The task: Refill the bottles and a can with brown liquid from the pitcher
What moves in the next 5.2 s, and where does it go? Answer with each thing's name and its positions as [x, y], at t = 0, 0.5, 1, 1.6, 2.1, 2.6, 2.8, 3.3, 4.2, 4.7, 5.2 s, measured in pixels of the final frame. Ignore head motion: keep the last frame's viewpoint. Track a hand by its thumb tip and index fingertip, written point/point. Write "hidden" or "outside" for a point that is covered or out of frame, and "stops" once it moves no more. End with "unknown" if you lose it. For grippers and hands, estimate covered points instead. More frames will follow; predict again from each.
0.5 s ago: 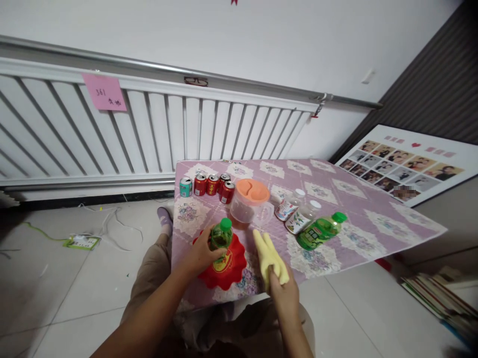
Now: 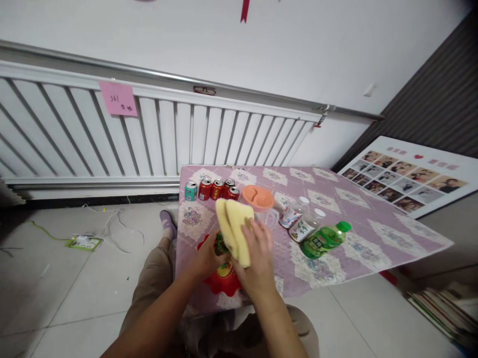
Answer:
yellow cloth: [235, 229] [230, 232] [233, 232] [250, 244] [229, 232] [232, 233] [238, 237] [232, 233] [247, 231] [238, 241] [240, 241]
right hand: [232, 251]/[236, 227] [229, 241]/[240, 218] [233, 239]/[241, 216] [251, 242]/[255, 232] [229, 236]/[237, 216] [230, 238]/[240, 217] [232, 241]/[243, 226] [225, 238]/[246, 219] [241, 231]/[251, 218] [235, 240]/[242, 227] [236, 242]/[244, 227]

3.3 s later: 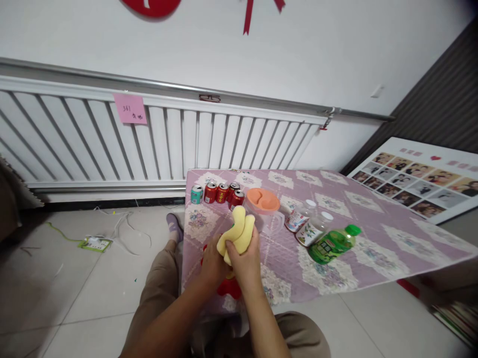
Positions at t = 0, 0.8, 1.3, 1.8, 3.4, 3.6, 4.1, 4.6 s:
yellow cloth: [237, 234] [251, 232] [243, 241] [245, 241] [241, 240] [244, 244] [251, 246] [244, 240]
right hand: [231, 240]/[251, 222] [246, 232]/[256, 220] [240, 241]/[247, 229] [241, 244]/[249, 229] [236, 245]/[251, 231] [239, 247]/[247, 236] [248, 247]/[254, 238] [240, 241]/[247, 231]

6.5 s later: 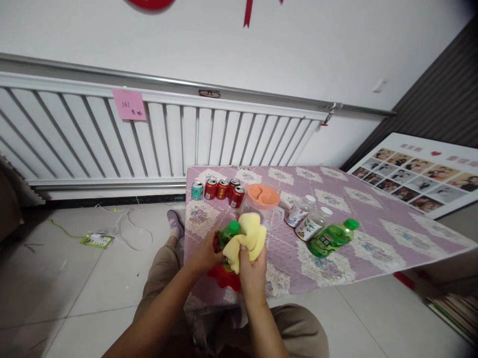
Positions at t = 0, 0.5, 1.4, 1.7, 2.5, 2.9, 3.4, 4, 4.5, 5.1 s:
small green bottle with green cap: [228, 236] [227, 235] [228, 237] [226, 233] [225, 224] [221, 225] [232, 233] [230, 240] [224, 238] [217, 233]
yellow cloth: [246, 240] [245, 234] [243, 239] [242, 241] [240, 261] [259, 258] [251, 243] [251, 237] [245, 251] [239, 254]
left hand: [229, 255]/[225, 232] [228, 252]/[220, 230] [229, 252]/[225, 230] [231, 248]/[225, 227] [229, 232]/[220, 214] [228, 231]/[217, 216] [228, 246]/[228, 226] [237, 255]/[231, 232] [231, 247]/[221, 226] [226, 242]/[215, 225]

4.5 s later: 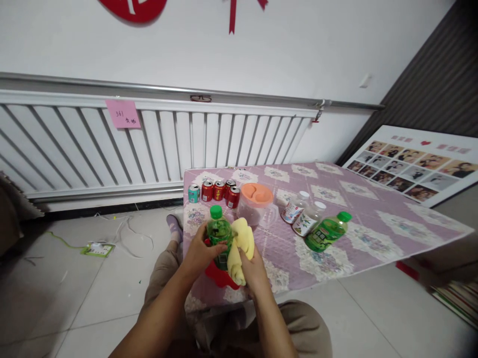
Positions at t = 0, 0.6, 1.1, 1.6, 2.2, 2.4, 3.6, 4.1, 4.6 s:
small green bottle with green cap: [220, 237] [212, 233] [205, 231] [211, 234] [237, 243] [252, 243] [319, 257] [322, 255] [289, 220]
yellow cloth: [240, 249] [234, 252] [280, 254] [272, 254] [270, 264] [276, 265] stops
left hand: [226, 246]/[216, 225] [220, 240]/[210, 225] [210, 235]/[199, 222] [217, 240]/[206, 224] [240, 249]/[227, 230] [253, 251]/[241, 232] [315, 270]/[310, 241] [290, 281]/[292, 268] [289, 279]/[291, 276]
right hand: [238, 245]/[238, 235] [233, 256]/[235, 239] [278, 256]/[281, 244] [260, 261]/[263, 249] [278, 257]/[277, 249] [299, 259]/[294, 253] [299, 274]/[304, 261] [303, 264]/[312, 260] [279, 230]/[288, 225]

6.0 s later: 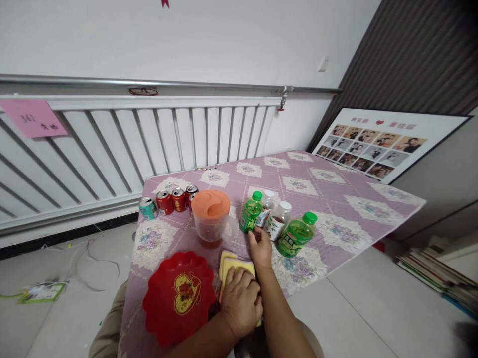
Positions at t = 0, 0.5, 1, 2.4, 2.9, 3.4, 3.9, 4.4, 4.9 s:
red drink can: [192, 207] [192, 207] [192, 207] hidden hidden [189, 204] [176, 232] [172, 273] [172, 276]
left hand: [259, 298]/[260, 294] [262, 298]/[259, 289] [249, 300]/[252, 286] unknown
right hand: [250, 230]/[252, 230] [258, 253]/[257, 253] [255, 254]/[257, 256] [255, 256]/[255, 255] [255, 256]/[254, 257] [255, 255]/[254, 256] [252, 255]/[252, 255] [252, 254]/[253, 256] [216, 271]/[217, 259]

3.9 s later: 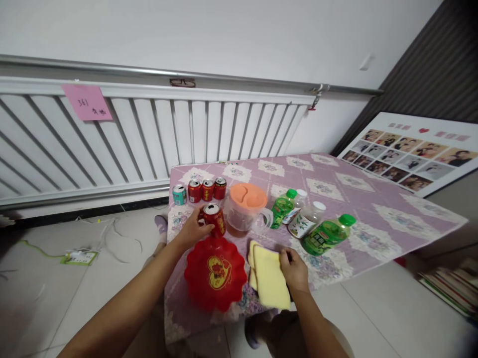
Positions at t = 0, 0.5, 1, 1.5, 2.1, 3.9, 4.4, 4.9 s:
red drink can: [214, 220] [214, 255] [212, 257] [215, 260] [214, 259] [213, 255] stops
clear pitcher with orange lid: [245, 208] [245, 208] [245, 208] [245, 208] [245, 208] hidden [258, 257] [258, 261]
left hand: [212, 227]/[209, 206] [207, 269]/[217, 240] [208, 269]/[207, 233] [215, 269]/[207, 241] [216, 270]/[211, 241] stops
right hand: [282, 251]/[279, 252] [282, 249]/[281, 252] [252, 260]/[250, 249] [220, 270]/[225, 248] [221, 274]/[224, 256] unknown

